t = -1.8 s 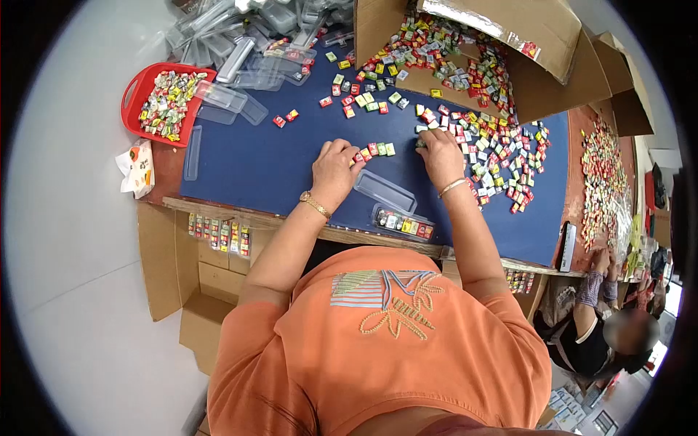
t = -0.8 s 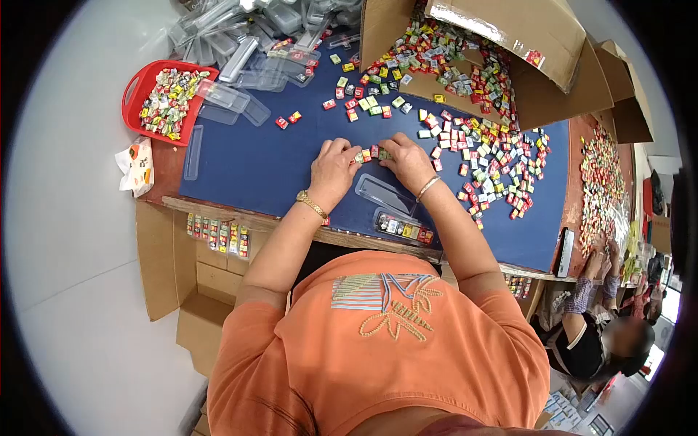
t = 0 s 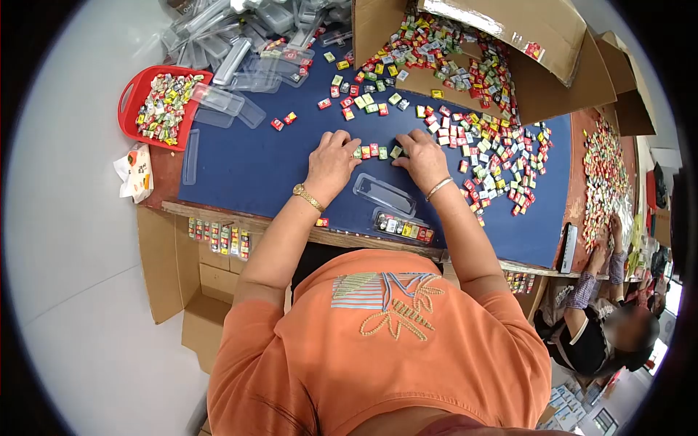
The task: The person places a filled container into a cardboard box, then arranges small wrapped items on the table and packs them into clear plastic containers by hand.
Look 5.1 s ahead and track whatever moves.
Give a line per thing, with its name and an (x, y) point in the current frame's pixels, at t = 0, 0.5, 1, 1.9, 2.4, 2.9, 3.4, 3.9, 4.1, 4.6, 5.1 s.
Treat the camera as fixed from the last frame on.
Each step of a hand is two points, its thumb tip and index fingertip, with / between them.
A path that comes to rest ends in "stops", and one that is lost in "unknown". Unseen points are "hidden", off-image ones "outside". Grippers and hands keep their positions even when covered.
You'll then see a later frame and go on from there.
clear plastic tray: (385, 194) (385, 194) (385, 194) (388, 201) (381, 186) (365, 167) (371, 178) (370, 176) (371, 176) (370, 184) (399, 228)
row of small wrapped items: (370, 152) (366, 150) (368, 155) (385, 200) (377, 185) (359, 166) (348, 175) (346, 176) (353, 178) (370, 183) (399, 229)
left hand: (357, 163)/(358, 143) (352, 163)/(356, 141) (357, 162)/(360, 149) (370, 201)/(373, 187) (364, 195)/(365, 180) (392, 183)/(393, 181) (393, 179)/(393, 175) (388, 176)/(381, 176) (387, 180)/(382, 177) (347, 195)/(353, 170) (373, 238)/(383, 216)
right hand: (397, 162)/(399, 139) (386, 161)/(374, 138) (383, 159)/(374, 146) (404, 213)/(402, 205) (400, 175)/(397, 170) (406, 173)/(399, 165) (411, 174)/(413, 166) (396, 174)/(405, 173) (400, 177)/(403, 174) (397, 191)/(391, 176) (424, 246)/(423, 228)

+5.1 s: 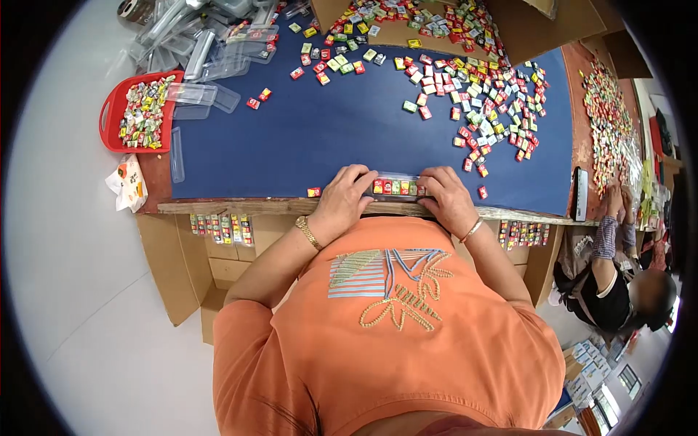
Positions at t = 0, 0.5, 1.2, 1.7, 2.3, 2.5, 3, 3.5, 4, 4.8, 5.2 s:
clear plastic tray: hidden hidden (202, 84) (362, 131) (344, 130) stops
left hand: (369, 201)/(376, 176) (245, 100)/(238, 82) (251, 105)/(238, 99) (346, 173)/(355, 167) (366, 118)/(369, 104) (334, 75)/(338, 60) (355, 98)/(348, 87) (334, 71)/(339, 64) (345, 103)/(345, 89) (329, 111)/(320, 107) (333, 106)/(331, 82)
right hand: (425, 203)/(421, 184) (408, 154)/(408, 143) (328, 86)/(326, 74) (394, 80)/(387, 71) (387, 84)/(377, 68) (387, 83)/(380, 69) (374, 99)/(366, 85) (374, 57)/(366, 45) (382, 107)/(381, 91) (393, 101)/(392, 88) (388, 107)/(381, 86)

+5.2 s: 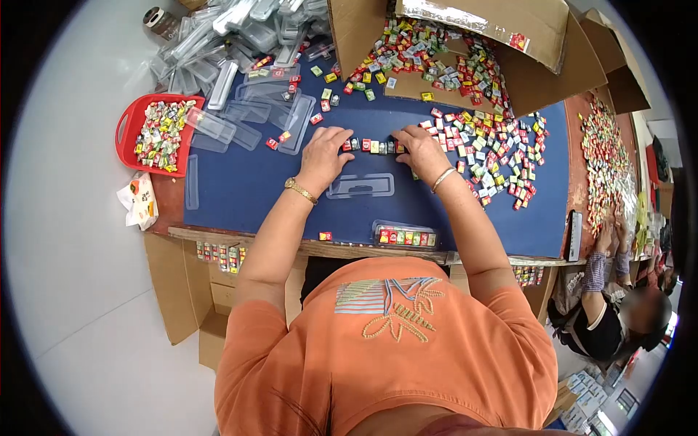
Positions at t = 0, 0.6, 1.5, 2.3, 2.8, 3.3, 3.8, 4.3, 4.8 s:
clear plastic tray: (361, 186) (361, 186) (362, 183) (406, 239) stops
clear plastic tray: (297, 124) (297, 124) (297, 124) (297, 124) (298, 119) (370, 190) (380, 192) stops
row of small wrapped items: (373, 146) (364, 171) (362, 181) (405, 240) stops
left hand: (348, 154)/(348, 131) (353, 176)/(356, 164) (346, 196)/(352, 181) (376, 224)/(374, 201) (293, 138)/(285, 125) (375, 209)/(368, 200) (405, 177)/(405, 164) (392, 168)/(394, 157) (378, 161)/(382, 144)
right hand: (399, 158)/(394, 138) (381, 179)/(373, 165) (378, 193)/(376, 178) (428, 243)/(431, 227) (414, 171)/(419, 160) (421, 172)/(419, 157) (415, 175)/(421, 171) (421, 174)/(419, 163) (420, 160)/(417, 153)

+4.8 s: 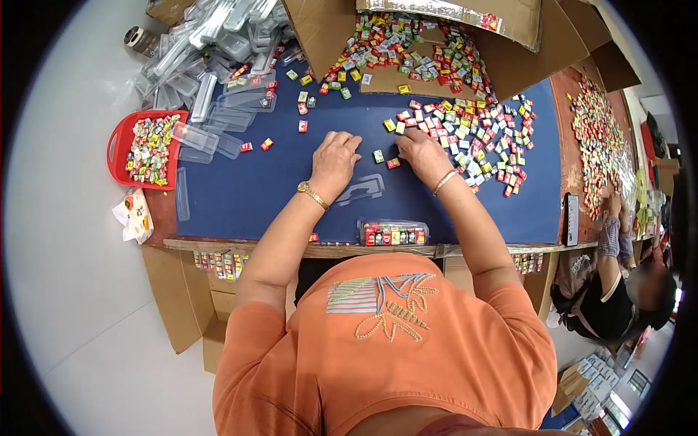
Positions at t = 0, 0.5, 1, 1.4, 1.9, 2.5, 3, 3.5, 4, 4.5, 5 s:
clear plastic tray: (353, 191) (353, 191) (353, 191) (353, 191) (353, 191) (353, 191) (353, 191) (353, 191) (353, 191) (343, 190) (344, 179)
row of small wrapped items: hidden hidden (376, 156) (380, 152) (373, 154) (375, 154) (377, 155) (373, 155) (372, 154) (349, 188) (342, 181)
left hand: (358, 158)/(360, 141) (378, 135)/(380, 124) (370, 165)/(374, 148) (372, 164)/(373, 150) (348, 165)/(354, 145) (359, 167)/(364, 149) (312, 140)/(311, 127) (353, 172)/(353, 146) (364, 166)/(366, 151) (332, 202)/(334, 187) (335, 193)/(330, 189)
right hand: (401, 154)/(397, 147) (407, 167)/(405, 154) (391, 169)/(398, 157) (391, 158)/(385, 144) (407, 140)/(399, 132) (400, 156)/(390, 143) (424, 150)/(420, 139) (405, 162)/(392, 140) (384, 157)/(381, 144) (368, 190)/(365, 181) (355, 185)/(352, 182)

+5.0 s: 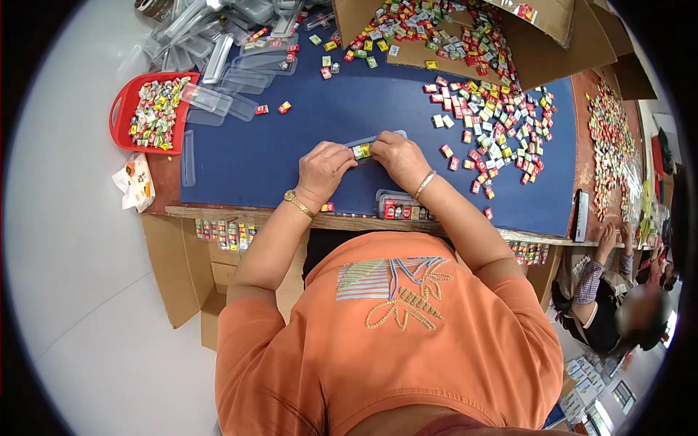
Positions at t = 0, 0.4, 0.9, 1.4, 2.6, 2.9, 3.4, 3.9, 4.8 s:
clear plastic tray: (371, 146) (370, 149) (410, 210) stops
row of small wrapped items: (363, 150) (370, 148) (410, 213) stops
left hand: (355, 162)/(351, 157) (355, 166)/(355, 143) (389, 226)/(398, 205) (361, 180)/(355, 160) (429, 129)/(434, 114) (378, 119)/(373, 100) (366, 122)/(368, 109) (365, 125)/(360, 112) (373, 133)/(374, 115)
right hand: (376, 155)/(373, 152) (394, 154)/(391, 135) (434, 230)/(433, 215) (430, 221)/(432, 199) (441, 100)/(439, 91) (416, 108)/(412, 94) (408, 115)/(408, 107) (402, 99)/(401, 95) (392, 129)/(394, 118)

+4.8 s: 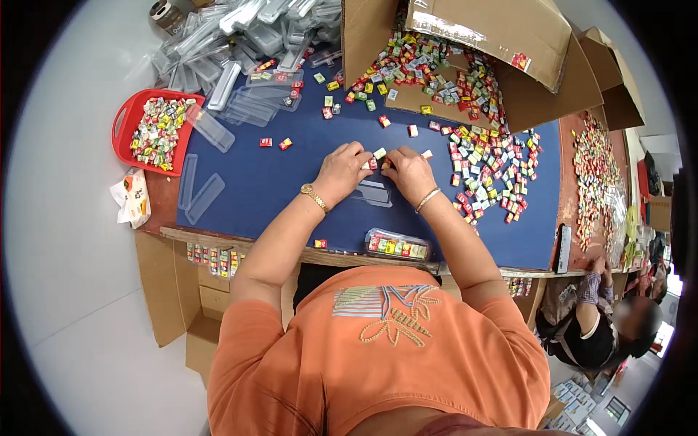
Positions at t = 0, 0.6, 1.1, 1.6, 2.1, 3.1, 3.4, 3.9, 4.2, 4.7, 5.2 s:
row of small wrapped items: (375, 162) (382, 149) (379, 149) (387, 149) (383, 149) (382, 149) (386, 149) (370, 181) (367, 195) stops
left hand: (368, 174)/(370, 158) (377, 161)/(381, 148) (375, 153)/(373, 144) (384, 143)/(378, 128) (362, 158)/(364, 145) (359, 163)/(363, 141) (365, 159)/(370, 139) (353, 188)/(359, 176) (343, 202)/(350, 186) (348, 189)/(345, 179) (349, 201)/(352, 179)
right hand: (386, 172)/(389, 161) (391, 148)/(394, 134) (392, 154)/(385, 141) (407, 137)/(413, 128) (401, 158)/(403, 144) (403, 166)/(402, 144) (403, 165)/(402, 143) (381, 189)/(378, 174) (389, 205)/(385, 186) (381, 208)/(382, 184) (389, 200)/(388, 179)

